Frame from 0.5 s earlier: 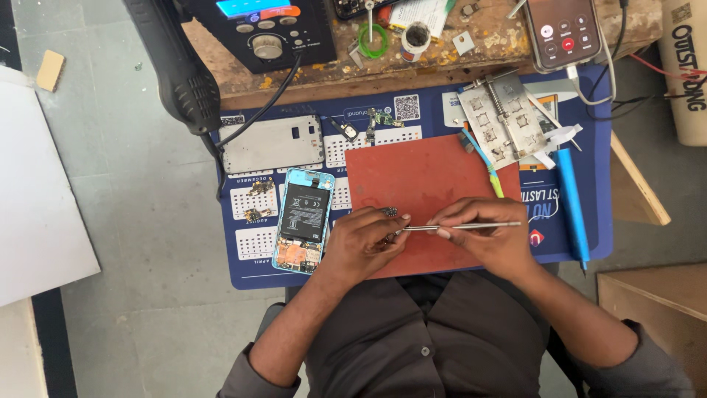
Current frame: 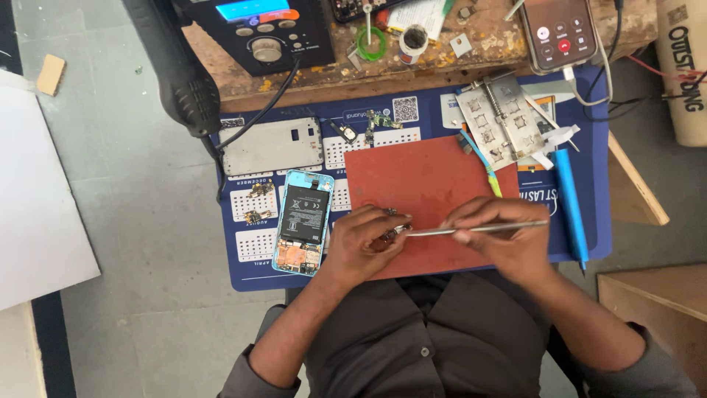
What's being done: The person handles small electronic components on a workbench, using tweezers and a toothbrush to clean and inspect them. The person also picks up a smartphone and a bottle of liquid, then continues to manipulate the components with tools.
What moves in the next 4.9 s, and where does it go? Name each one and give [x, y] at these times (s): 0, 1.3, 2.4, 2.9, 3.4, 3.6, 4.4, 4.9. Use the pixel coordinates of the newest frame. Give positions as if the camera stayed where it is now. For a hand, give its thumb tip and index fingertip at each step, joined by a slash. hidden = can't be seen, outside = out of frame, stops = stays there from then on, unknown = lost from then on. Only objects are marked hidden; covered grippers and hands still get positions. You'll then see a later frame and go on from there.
metal tweezers: [475, 229] [451, 237] [460, 247] [461, 256] [461, 256] [462, 256] [464, 257] [477, 210]
small dark circuit board: [395, 232] [420, 226] [424, 228] [425, 235] [415, 240] [417, 238] [421, 248] [373, 215]
small scrap of silver foil tape: [400, 229] [419, 225] [421, 224] [423, 239] [411, 233] [414, 232] [416, 244] [454, 176]
left hand: [406, 231]/[407, 215] [404, 233]/[419, 204] [408, 228]/[418, 217] [414, 235]/[420, 226] [410, 228]/[412, 234] [411, 230]/[413, 226] [413, 249]/[398, 238] [378, 218]/[376, 213]
right hand: [456, 231]/[460, 230] [427, 238]/[433, 227] [441, 243]/[433, 233] [440, 248]/[431, 244] [438, 251]/[428, 245] [439, 250]/[431, 246] [443, 249]/[437, 244] [476, 190]/[468, 184]

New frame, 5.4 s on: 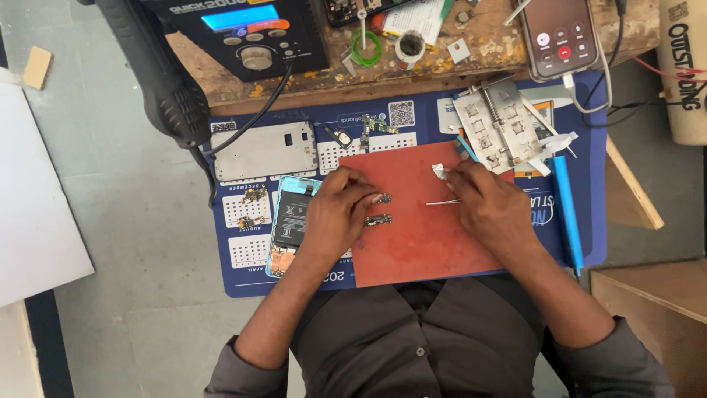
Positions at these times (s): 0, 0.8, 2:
metal tweezers: [462, 202] [419, 189] [437, 180]
small dark circuit board: [381, 199] [389, 181] [391, 163]
small dark circuit board: [378, 220] [376, 217] [383, 187]
left hand: [376, 198]/[374, 192] [371, 227]/[365, 217] [387, 254]/[391, 232]
right hand: [460, 186]/[449, 175] [413, 192]/[399, 178] [555, 80]/[616, 46]

